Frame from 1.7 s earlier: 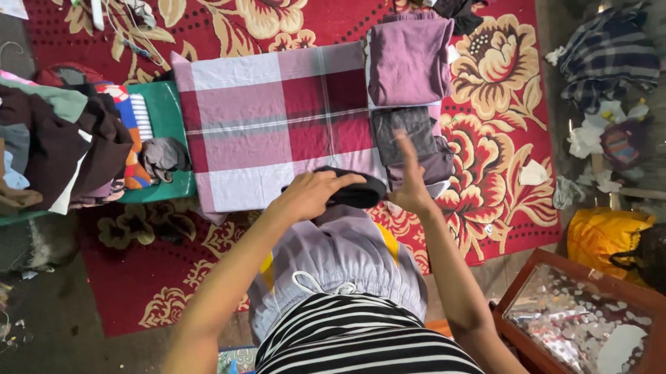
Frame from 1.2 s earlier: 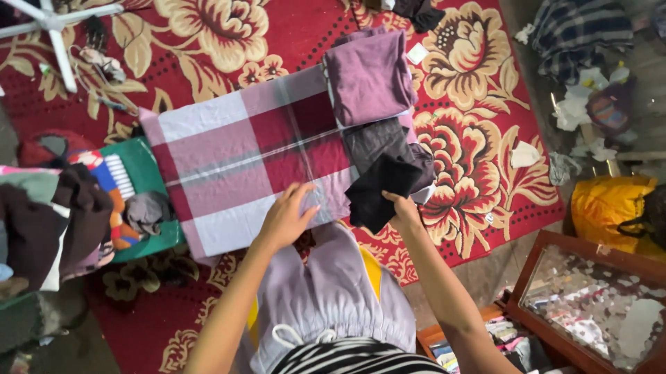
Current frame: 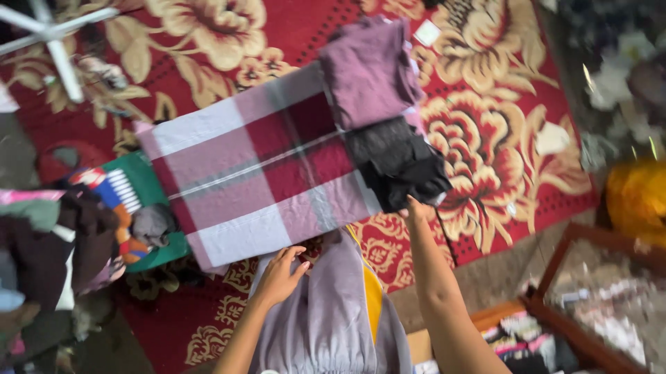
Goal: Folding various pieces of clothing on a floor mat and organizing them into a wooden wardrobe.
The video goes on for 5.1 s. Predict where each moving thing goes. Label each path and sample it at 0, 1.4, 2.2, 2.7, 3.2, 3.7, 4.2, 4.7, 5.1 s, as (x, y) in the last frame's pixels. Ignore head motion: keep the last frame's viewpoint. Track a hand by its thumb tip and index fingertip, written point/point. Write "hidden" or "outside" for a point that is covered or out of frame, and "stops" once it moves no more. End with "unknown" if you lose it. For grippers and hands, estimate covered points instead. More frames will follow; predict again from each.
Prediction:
brown trousers: (15, 320) outside outside (75, 264) (182, 251) (209, 210) (228, 181) (234, 191) (238, 179)
left hand: (306, 263)/(302, 248) outside outside (76, 266)/(105, 248) (158, 243)/(195, 227) (117, 249)/(141, 226) (188, 219)/(212, 216) (166, 220)/(183, 214) (203, 215)/(175, 216)
right hand: (407, 190)/(424, 197) (73, 290)/(70, 276) outside (123, 312)/(104, 288) (200, 262)/(200, 228) (293, 172)/(293, 153) (189, 248)/(195, 209) (296, 192)/(296, 179) (294, 159)/(304, 144)

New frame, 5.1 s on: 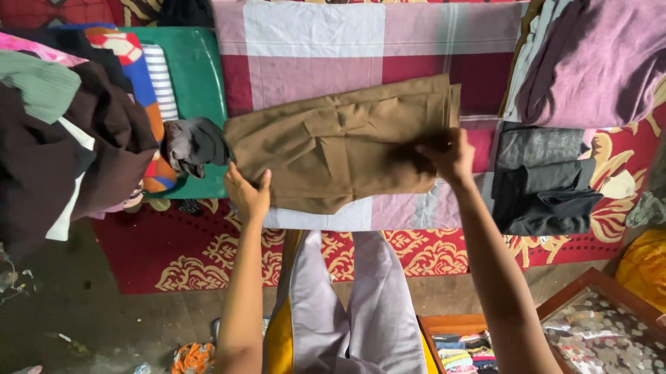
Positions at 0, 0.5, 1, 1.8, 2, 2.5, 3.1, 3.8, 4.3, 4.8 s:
brown trousers: (341, 145) (341, 164) (268, 185) (333, 149) (332, 148) (331, 147) (332, 143) (279, 161) stops
left hand: (270, 173)/(230, 161) (271, 212)/(238, 206) (256, 179)/(242, 171) (269, 188)/(256, 176) (278, 202)/(275, 187) (309, 217)/(319, 201) (314, 172)/(307, 159) (321, 175)/(312, 158) (296, 204)/(293, 196) (263, 202)/(265, 200)
right hand: (423, 146)/(444, 130) (417, 171)/(410, 156) unknown

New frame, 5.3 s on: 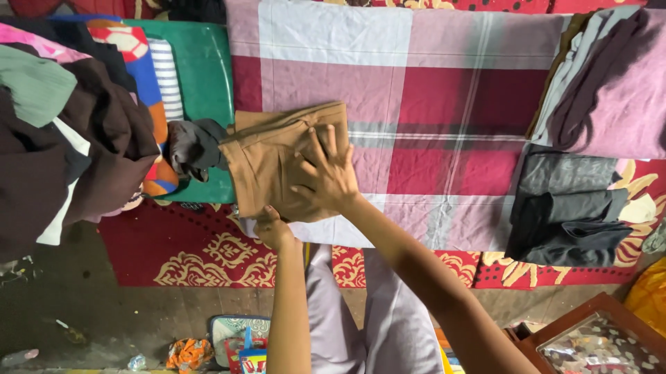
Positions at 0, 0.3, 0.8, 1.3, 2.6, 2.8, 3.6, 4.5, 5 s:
brown trousers: (288, 162) (291, 171) (445, 145) outside outside stops
left hand: (267, 205)/(264, 211) (297, 202)/(300, 202) (404, 172)/(398, 153) (644, 70)/(615, 64) (434, 163)/(427, 122) (259, 215)/(220, 190) outside outside outside
right hand: (294, 185)/(296, 151) (288, 133)/(293, 107) (504, 141)/(499, 131) outside (577, 122)/(646, 91) (387, 169)/(393, 138) (178, 279)/(181, 247) unknown

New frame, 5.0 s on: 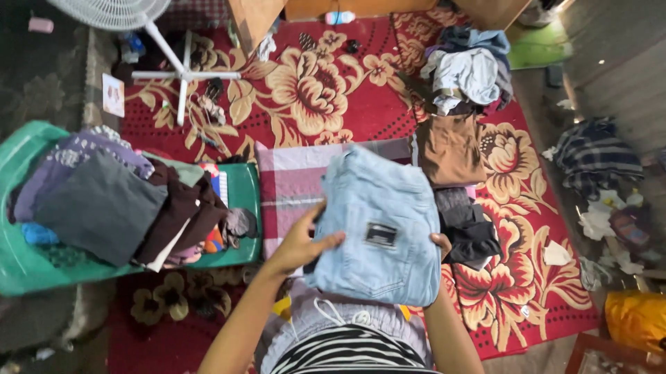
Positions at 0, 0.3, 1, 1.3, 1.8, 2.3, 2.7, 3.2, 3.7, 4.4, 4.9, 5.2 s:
light blue folded jeans: (377, 226) (421, 210) (439, 223) (434, 229) (428, 235) (419, 284) (441, 333) (533, 303) (486, 142) (441, 146) (439, 151) (461, 148)
left hand: (340, 238)/(332, 200) (372, 227)/(363, 192) (384, 240)/(384, 233) (384, 241)/(387, 237) (393, 238)/(378, 240) (372, 286)/(372, 282) (396, 327)/(408, 345) (483, 292)/(491, 299) (459, 155)/(454, 153) (431, 149)/(415, 146) (423, 150)/(417, 155) (449, 147)/(438, 150)
right hand: (459, 221)/(396, 200) (472, 219)/(419, 203) (497, 232)/(456, 207) (496, 234)/(461, 206) (478, 237)/(454, 230) (472, 290)/(447, 277) (487, 326)/(478, 329) (581, 293)/(572, 297) (528, 147)/(528, 133) (471, 148)/(477, 146) (473, 149)/(460, 160) (502, 149)/(487, 155)

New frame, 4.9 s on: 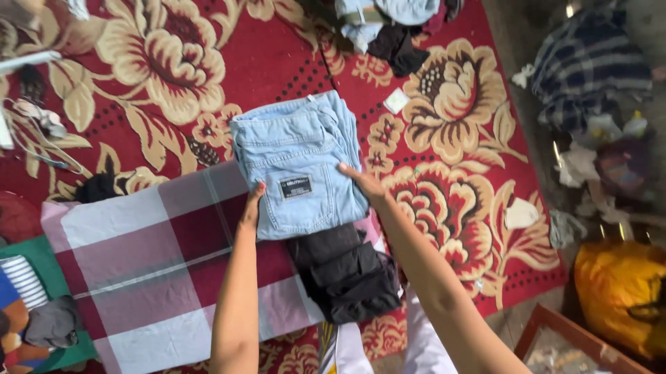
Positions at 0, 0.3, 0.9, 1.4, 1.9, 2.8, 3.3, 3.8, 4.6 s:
light blue folded jeans: (299, 166) (321, 169) (487, 154) outside outside outside outside outside outside
left hand: (260, 183)/(272, 174) (283, 188)/(285, 177) (456, 185)/(449, 187) outside/(349, 6) outside outside outside outside outside
right hand: (339, 167)/(337, 171) (377, 168)/(369, 166) (563, 134)/(536, 146) outside outside outside outside outside outside

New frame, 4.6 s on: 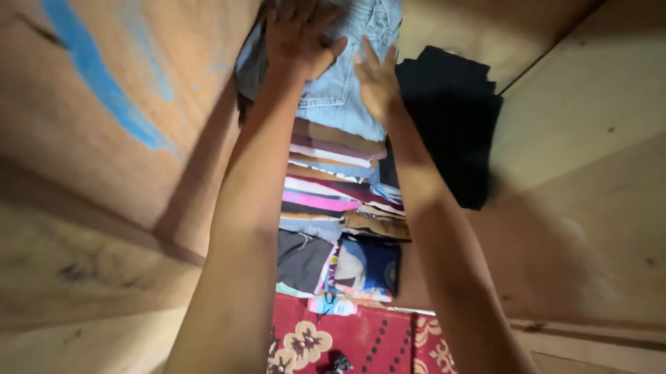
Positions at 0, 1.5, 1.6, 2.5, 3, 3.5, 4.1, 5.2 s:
right hand: (360, 64)/(373, 39) outside outside unknown

